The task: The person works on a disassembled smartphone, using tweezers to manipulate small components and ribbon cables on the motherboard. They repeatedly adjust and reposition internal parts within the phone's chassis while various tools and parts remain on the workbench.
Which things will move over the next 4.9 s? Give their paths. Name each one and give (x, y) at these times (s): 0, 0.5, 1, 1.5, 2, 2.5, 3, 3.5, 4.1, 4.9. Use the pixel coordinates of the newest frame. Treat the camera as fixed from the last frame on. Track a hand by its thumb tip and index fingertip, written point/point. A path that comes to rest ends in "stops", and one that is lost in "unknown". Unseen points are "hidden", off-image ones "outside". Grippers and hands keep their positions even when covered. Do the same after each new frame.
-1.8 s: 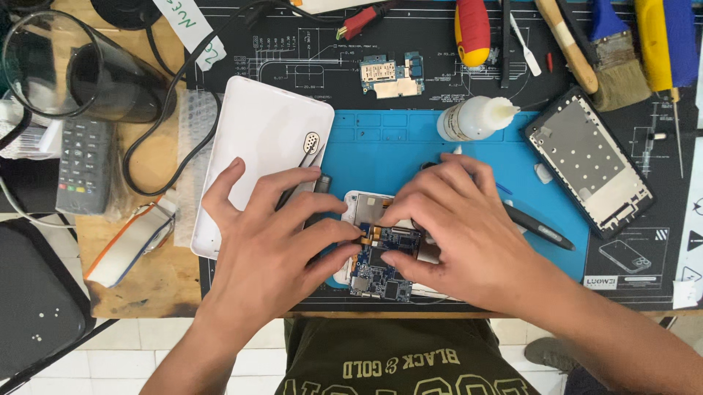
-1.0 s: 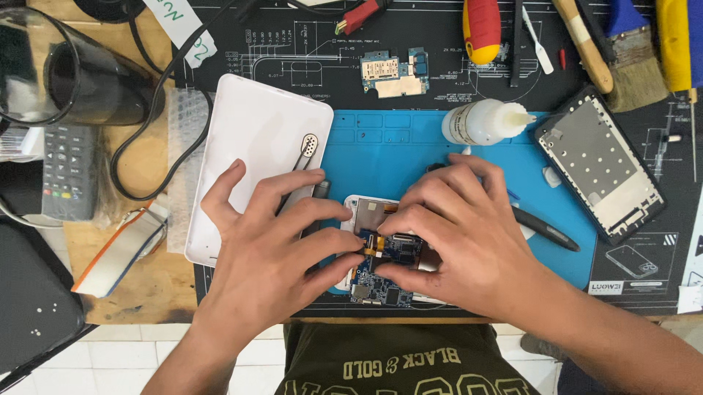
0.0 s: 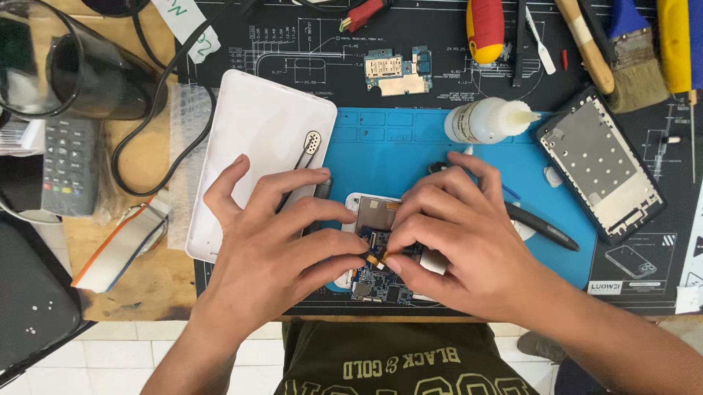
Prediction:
small module with orange ribbon cable: (378, 259) (382, 256) (379, 260) (383, 261) (372, 258) (372, 250) (369, 249) (369, 246) stops
left hand: (368, 250)/(360, 252) (364, 250)/(346, 258) (357, 260)/(366, 271) (368, 257)/(360, 266) (368, 263)/(354, 266) (362, 259)/(352, 257) (364, 248)/(350, 256) (362, 241)/(347, 251) (360, 236)/(347, 255) (364, 240)/(345, 245)
right hand: (384, 255)/(395, 256) (393, 253)/(408, 258) (388, 257)/(408, 267) (386, 267)/(404, 268) (367, 264)/(383, 246) (368, 256)/(390, 251) (367, 260)/(385, 251) (373, 258)/(389, 250) (372, 250)/(390, 253) (374, 250)/(385, 248)

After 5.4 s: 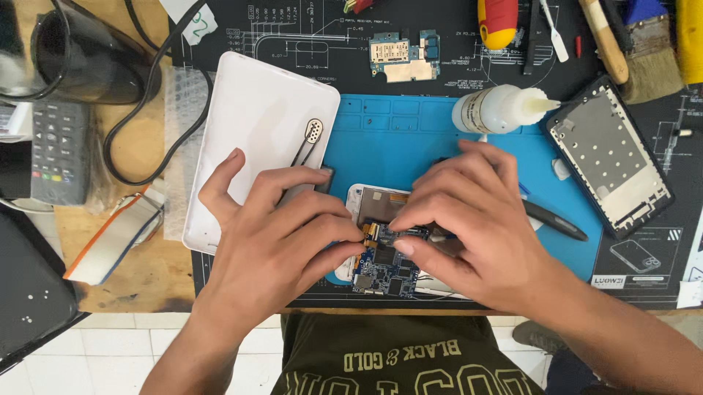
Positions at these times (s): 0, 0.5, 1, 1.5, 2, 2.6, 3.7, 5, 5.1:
blue circuit board: (388, 262) (389, 268) (392, 280) (391, 261) (394, 263) (400, 254) (401, 263) (412, 252) (413, 251)
small module with orange ribbon cable: (372, 235) (375, 239) (390, 244) (496, 217) (491, 210) (470, 214) (438, 249) (431, 267) (430, 267)
white device chassis: (415, 244) (415, 244) (415, 244) (427, 242) (431, 244) stops
left hand: (366, 236)/(349, 239) (367, 241)/(353, 240) (385, 256)/(368, 255) (378, 308)/(386, 215) (379, 301)/(385, 219) (375, 294)/(394, 216) (434, 263)/(421, 236) (407, 294)/(411, 292) (407, 287)/(408, 289)
right hand: (396, 240)/(399, 229) (382, 266)/(393, 243) (399, 258)/(411, 245) (513, 233)/(520, 220) (503, 223)/(512, 217) (479, 227)/(491, 221) (454, 258)/(456, 245) (436, 276)/(439, 259) (438, 276)/(442, 260)

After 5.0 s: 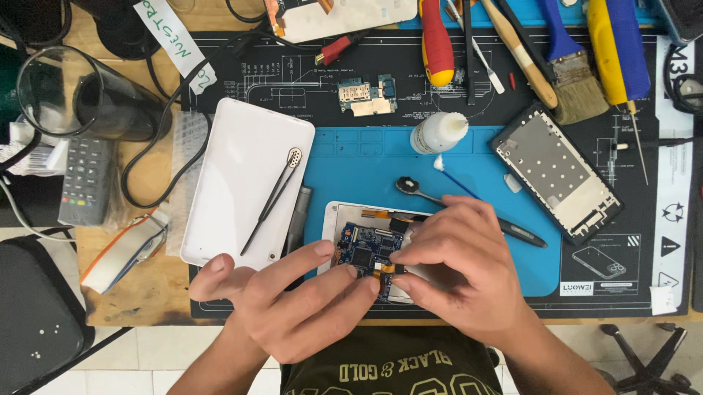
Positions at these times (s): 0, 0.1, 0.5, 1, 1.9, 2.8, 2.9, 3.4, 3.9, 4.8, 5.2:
blue circuit board: (367, 255) (368, 253) (368, 252) (368, 253) (371, 260) (365, 269) (364, 269) (365, 269) (366, 268) (421, 274) (430, 272)
small module with orange ribbon cable: (387, 269) (385, 269) (379, 270) (369, 271) (374, 260) (392, 267) (390, 267) (417, 257) (419, 260) (465, 280) (480, 273)
left hand: (361, 289)/(369, 291) (361, 283)/(367, 288) (360, 278)/(354, 259) (356, 267)/(356, 262) (363, 257)/(352, 259) (381, 263)/(370, 265) (379, 263)/(369, 268) (342, 307)/(360, 231) (345, 303)/(360, 235) (444, 336)/(413, 211) (453, 332)/(436, 221)
right hand: (393, 278)/(398, 264) (394, 277)/(400, 265) (386, 275)/(390, 262) (377, 272)/(378, 257) (381, 271)/(387, 253) (393, 266)/(401, 258) (392, 267)/(399, 260) (420, 259)/(430, 250) (420, 267)/(434, 253) (476, 286)/(462, 275) (495, 274)/(474, 269)

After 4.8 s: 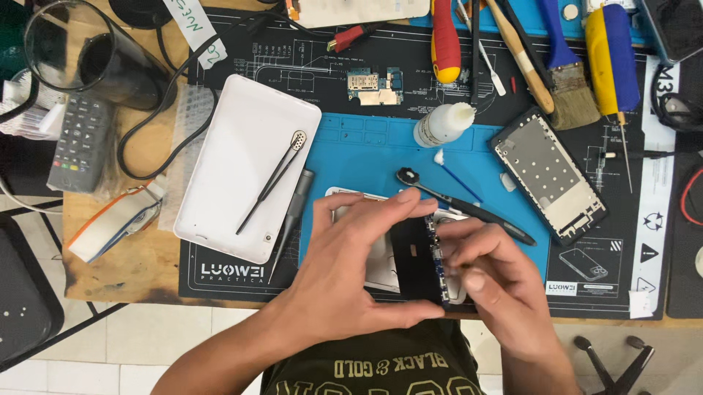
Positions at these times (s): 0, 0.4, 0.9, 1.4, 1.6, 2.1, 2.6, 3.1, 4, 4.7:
blue circuit board: (420, 259) (427, 259) (418, 253) (416, 247) (417, 249) (414, 248) (384, 250) (343, 240) (348, 232) (351, 232)
small module with orange ribbon cable: (461, 269) (476, 263) (464, 258) (458, 254) (461, 252) (467, 254) (460, 267) (428, 268) (417, 272) (397, 279)
left hand: (440, 319)/(419, 194) (448, 318)/(439, 207) (442, 292)/(412, 190) (439, 294)/(415, 201) (435, 294)/(418, 199) (420, 301)/(419, 195) (394, 305)/(380, 175) (349, 289)/(341, 191) (327, 245)/(343, 197) (375, 290)/(366, 237)
right hand: (472, 274)/(458, 265) (491, 263)/(470, 260) (478, 255)/(458, 261) (471, 250)/(454, 257) (475, 250)/(455, 258) (482, 249)/(459, 257) (468, 268)/(448, 268) (436, 269)/(429, 260) (426, 272)/(420, 261) (404, 279)/(404, 266)

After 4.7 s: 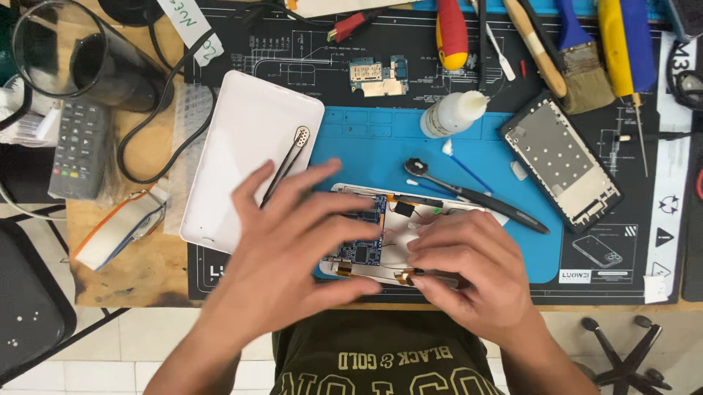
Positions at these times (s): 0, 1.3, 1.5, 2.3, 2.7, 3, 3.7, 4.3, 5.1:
small module with orange ribbon cable: (408, 278) (424, 228) hidden hidden hidden hidden hidden hidden hidden
black toothbrush: (477, 196) (477, 196) (477, 196) (478, 191) (480, 202) (463, 250) (398, 281) (396, 281) (407, 287)
left hand: (386, 290)/(374, 236) (413, 226)/(407, 232) (401, 210)/(395, 213) (354, 189)/(353, 196) (333, 274)/(326, 267) (330, 267)/(325, 289) (336, 270)/(317, 287) (335, 267)/(316, 276) (333, 268)/(315, 278)
right hand: (415, 278)/(414, 264) (423, 233)/(430, 225) (434, 228)/(443, 211) (468, 203)/(480, 186) (482, 205)/(486, 195) (462, 257)/(475, 244) (400, 289)/(393, 280) (397, 300)/(388, 290) (418, 309)/(403, 289)

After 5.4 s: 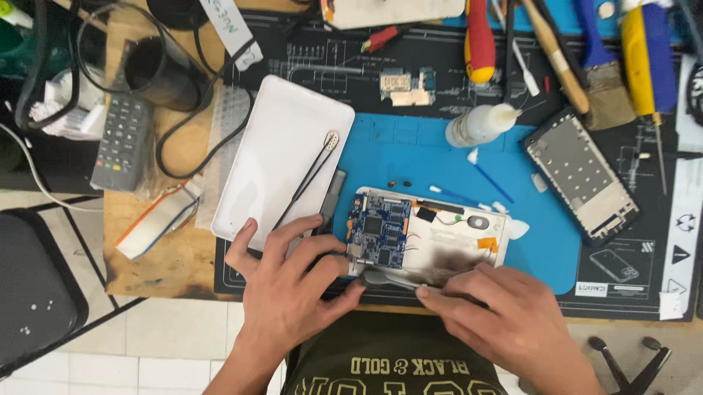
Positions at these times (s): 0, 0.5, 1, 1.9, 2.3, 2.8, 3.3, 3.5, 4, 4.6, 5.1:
black toothbrush: (428, 290) (504, 225) (495, 225) (495, 225) (495, 225) (495, 225) (495, 225) (495, 225) (495, 225) (495, 225) hidden
small white squeeze bottle: (480, 126) (480, 126) (480, 126) (473, 276) (467, 287) (462, 286) (457, 285) (458, 284) (467, 288) (464, 160) (436, 158)
left hand: (358, 267)/(340, 274) (365, 272)/(357, 276) (367, 269)/(365, 267) (355, 265)/(351, 292) (357, 264)/(333, 295) (356, 267)/(335, 295) (355, 269)/(340, 295) (354, 267)/(338, 296) (351, 266)/(337, 297) (353, 267)/(341, 295) (353, 267)/(348, 293)
right hand: (439, 311)/(423, 290) (506, 234)/(504, 223) (468, 178)/(497, 106) (458, 307)/(456, 251) (459, 312)/(452, 261) (454, 314)/(445, 264) (450, 312)/(441, 262) (451, 313)/(441, 263) (457, 314)/(453, 268) (455, 183)/(471, 146) (447, 201)/(470, 144)

